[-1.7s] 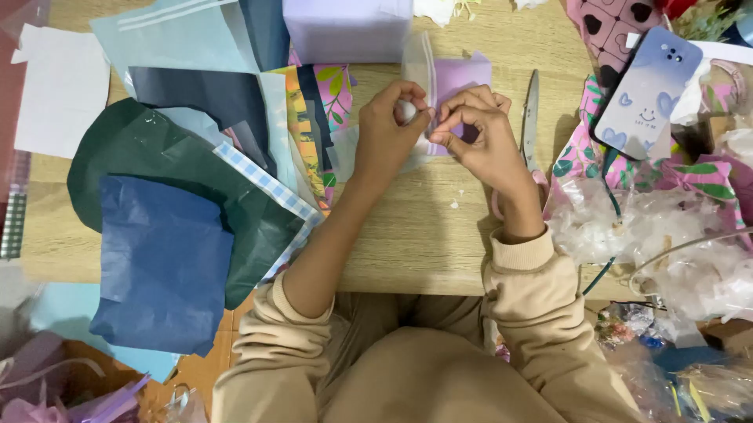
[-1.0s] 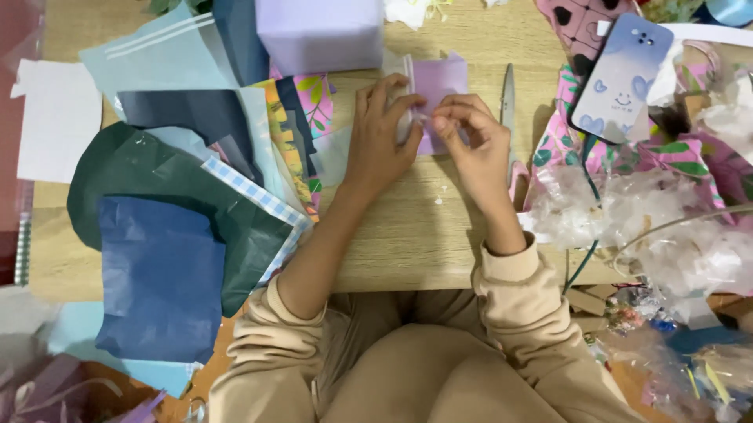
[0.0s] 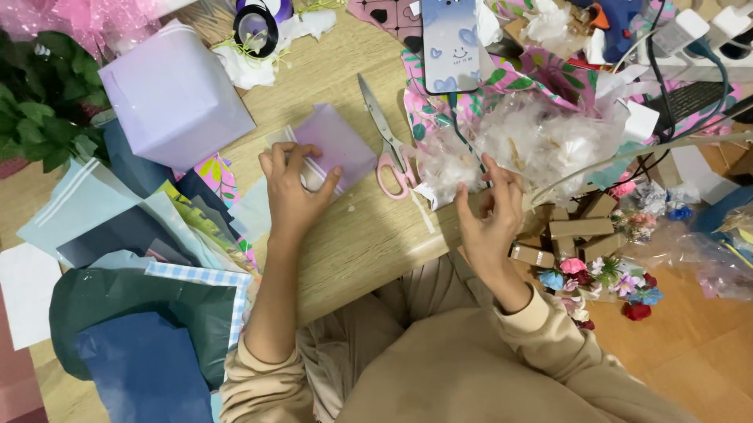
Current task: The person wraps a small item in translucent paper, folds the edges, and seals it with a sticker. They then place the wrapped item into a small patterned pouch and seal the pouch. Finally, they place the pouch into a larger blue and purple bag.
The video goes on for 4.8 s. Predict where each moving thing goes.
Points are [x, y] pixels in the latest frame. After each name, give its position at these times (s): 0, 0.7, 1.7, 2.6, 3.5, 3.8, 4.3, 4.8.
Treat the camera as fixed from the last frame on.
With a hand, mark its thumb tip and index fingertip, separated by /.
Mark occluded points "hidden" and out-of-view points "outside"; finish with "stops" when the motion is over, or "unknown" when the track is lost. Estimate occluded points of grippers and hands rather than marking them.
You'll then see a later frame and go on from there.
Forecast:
translucent purple-tinted wrapping sheet with white seal: [327, 148] [312, 162] [294, 132] [288, 125] [277, 122] [274, 122] [275, 120] [281, 123]
left hand: [339, 171]/[317, 157] [316, 167]/[292, 137] [311, 167]/[295, 141] [290, 161]/[285, 159] [271, 163]/[271, 158] [271, 159]/[274, 157] [269, 163]/[275, 162] [282, 162]/[285, 163]
right hand: [467, 185]/[487, 158] [314, 115]/[302, 112] [310, 121]/[312, 74] [298, 126]/[292, 100] [289, 159]/[285, 144] [287, 158]/[284, 146] [285, 149]/[281, 144] [296, 155]/[288, 148]

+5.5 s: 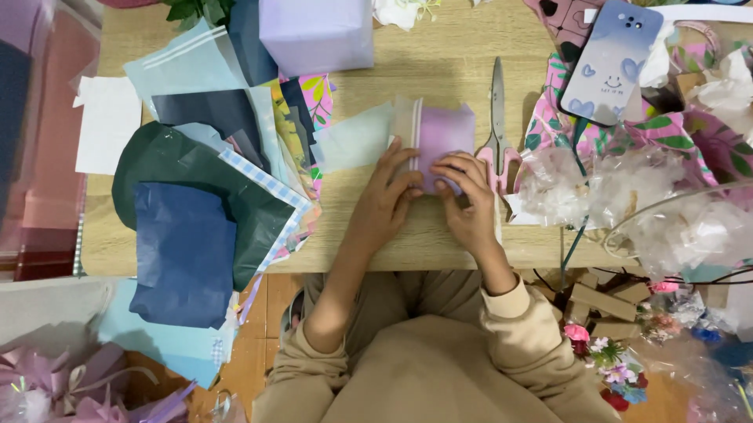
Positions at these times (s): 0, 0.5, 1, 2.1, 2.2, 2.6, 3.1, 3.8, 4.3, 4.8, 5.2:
translucent purple-tinted wrapping sheet with white seal: [437, 141] [441, 138] [445, 143] [436, 149] [436, 148] [434, 151] [423, 167] [395, 158] [395, 160] [396, 169] [394, 169]
small beige wrapped packet with heart pattern: hidden hidden hidden hidden hidden hidden [423, 172] [414, 163] [435, 155] stops
left hand: [419, 185]/[422, 185] [405, 181]/[419, 177] [422, 185]/[429, 175] [416, 187]/[413, 178] [416, 186]/[414, 178] [402, 204]/[399, 203] [395, 198]/[368, 204] [355, 186]/[363, 187] [385, 200]/[386, 206] [387, 205]/[389, 214] [390, 212]/[390, 219]
right hand: [436, 178]/[429, 167] [438, 177]/[429, 171] [442, 178]/[434, 172] [434, 185]/[425, 183] [433, 186]/[424, 184] [443, 178]/[435, 175] [403, 213]/[426, 176] [468, 170]/[460, 162] [425, 196]/[444, 150] [439, 197]/[459, 148] [441, 197]/[461, 149]

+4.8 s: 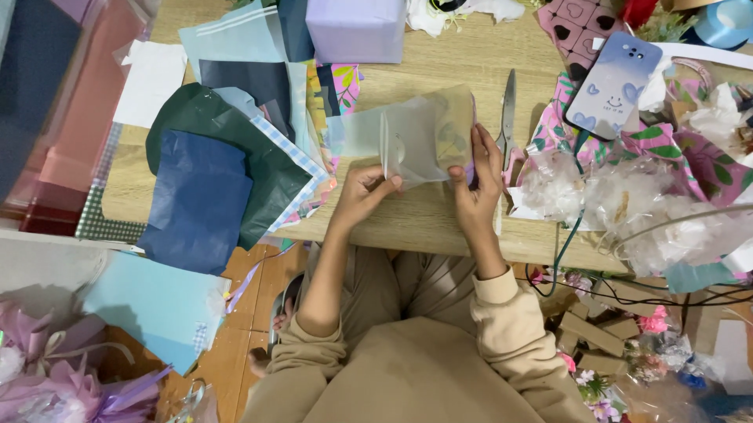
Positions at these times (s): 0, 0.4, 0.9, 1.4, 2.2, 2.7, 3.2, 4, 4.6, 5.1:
translucent purple-tinted wrapping sheet with white seal: [414, 143] [412, 143] [408, 147] [398, 150] [408, 152] [408, 153] [410, 155] [427, 144] [449, 144] [413, 151]
small beige wrapped packet with heart pattern: [454, 129] [455, 129] [464, 128] [453, 132] [472, 132] [477, 132] [477, 132] [490, 126] [492, 130] [484, 135]
left hand: [400, 180]/[401, 188] [402, 184]/[401, 192] [396, 185]/[393, 190] [386, 192]/[379, 189] [385, 200]/[381, 178] [380, 205]/[386, 169] [382, 211]/[391, 205] [465, 191]/[439, 176] [481, 171]/[464, 161] [449, 178]/[432, 194]
right hand: [450, 170]/[474, 129] [453, 170]/[476, 130] [464, 167]/[487, 130] [453, 166]/[473, 130] [487, 168]/[510, 155] [497, 166]/[516, 153] [507, 160]/[520, 149] [519, 156]/[536, 140] [495, 152]/[538, 136] [514, 152]/[524, 140]

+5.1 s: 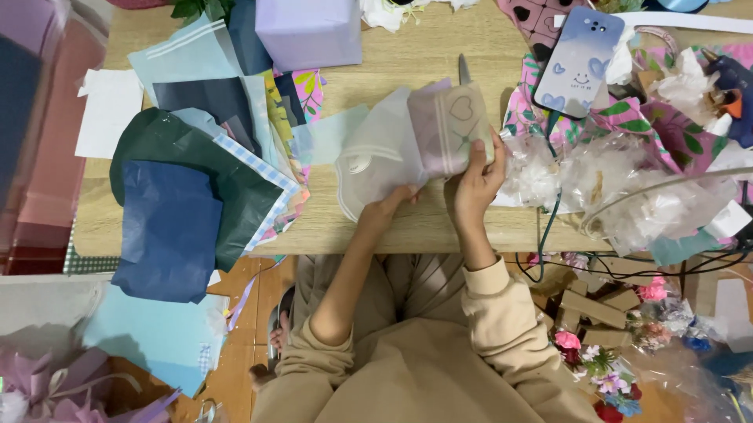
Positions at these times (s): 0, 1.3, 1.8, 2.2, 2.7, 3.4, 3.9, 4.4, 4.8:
translucent purple-tinted wrapping sheet with white seal: [381, 153] [342, 155] [306, 168] [306, 157] [311, 146] [334, 130] [360, 128] [343, 135] [291, 127]
small beige wrapped packet with heart pattern: [449, 129] [441, 128] [400, 121] [394, 119] [392, 122] [419, 134] [445, 152] [436, 152] [395, 112]
left hand: [418, 177]/[407, 193] [395, 184]/[394, 182] [382, 160]/[381, 157] [382, 157]/[385, 150] [370, 153]/[377, 156] [388, 161]/[395, 165] [409, 177]/[412, 166] [404, 180]/[399, 164] [331, 150]/[355, 148]
right hand: [481, 143]/[490, 129] [482, 149]/[486, 133] [413, 173]/[458, 139] [409, 165]/[412, 163] [451, 148]/[448, 148] [538, 217]/[536, 216] [524, 193]/[537, 195] [444, 192]/[485, 155] [404, 148]/[429, 109]

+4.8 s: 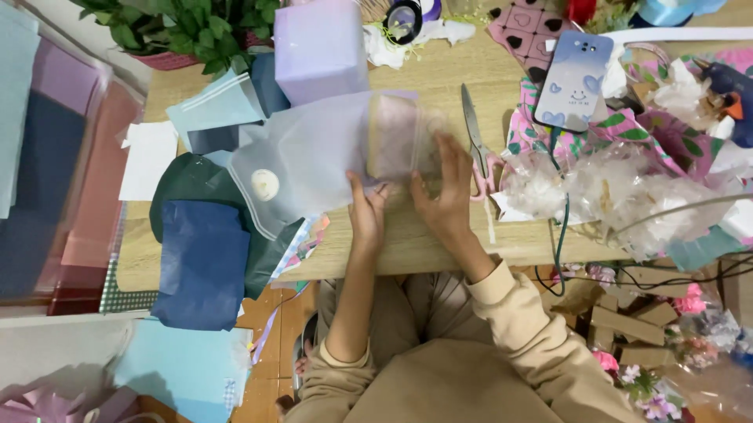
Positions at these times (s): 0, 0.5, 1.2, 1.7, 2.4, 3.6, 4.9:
translucent purple-tinted wrapping sheet with white seal: [312, 159] [340, 157] [336, 158] [331, 160] [339, 166] [333, 166] [324, 171]
small beige wrapped packet with heart pattern: [406, 139] [423, 136] [440, 141] [442, 142] [441, 145] [424, 145] [430, 144]
left hand: [349, 177]/[370, 174] [357, 187]/[391, 172] [331, 186]/[359, 162] [321, 182]/[344, 160] [328, 181]/[348, 163] [323, 183]/[341, 170] [312, 183]/[330, 168]
right hand: [417, 170]/[437, 133] [421, 175]/[440, 150] [468, 170]/[455, 170] [478, 176]/[459, 170] [481, 176]/[471, 153] [488, 155]/[486, 140] [496, 152]/[495, 140]

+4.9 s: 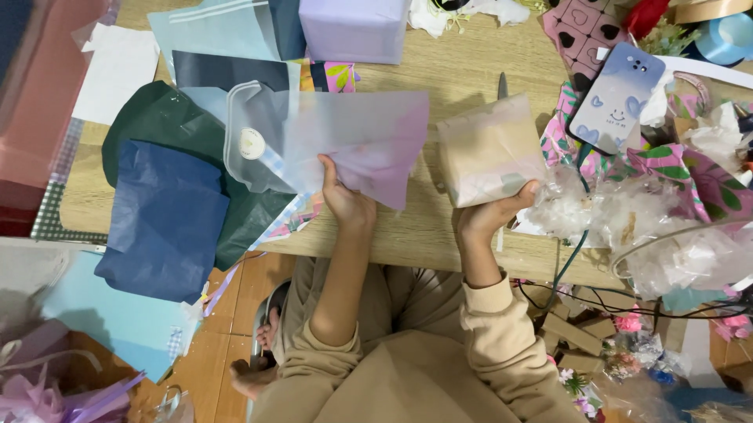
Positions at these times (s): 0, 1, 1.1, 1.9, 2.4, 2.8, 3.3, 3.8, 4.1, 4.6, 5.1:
translucent purple-tinted wrapping sheet with white seal: [332, 141] [324, 138] [325, 138] [363, 125] [366, 125] [392, 122] [369, 140] [350, 166] stops
small beige wrapped packet with heart pattern: [491, 150] [489, 121] [480, 116] [479, 104] stops
left hand: [318, 152]/[339, 138] [316, 148]/[333, 138] [317, 147]/[333, 139] [365, 146]/[366, 146] [369, 152]/[363, 149] [369, 145]/[355, 148] [396, 150]/[292, 160] [419, 160]/[398, 142] [427, 165]/[426, 175] [417, 167]/[419, 182] [414, 165]/[416, 180]
right hand: [538, 166]/[533, 150] [450, 164]/[509, 131] [450, 164]/[484, 121] [460, 158]/[460, 147] [458, 162]/[461, 147] [486, 156]/[490, 152] [461, 157]/[464, 152] [425, 171]/[426, 165] [424, 174]/[427, 166] [442, 164]/[437, 161] [420, 178]/[426, 167]

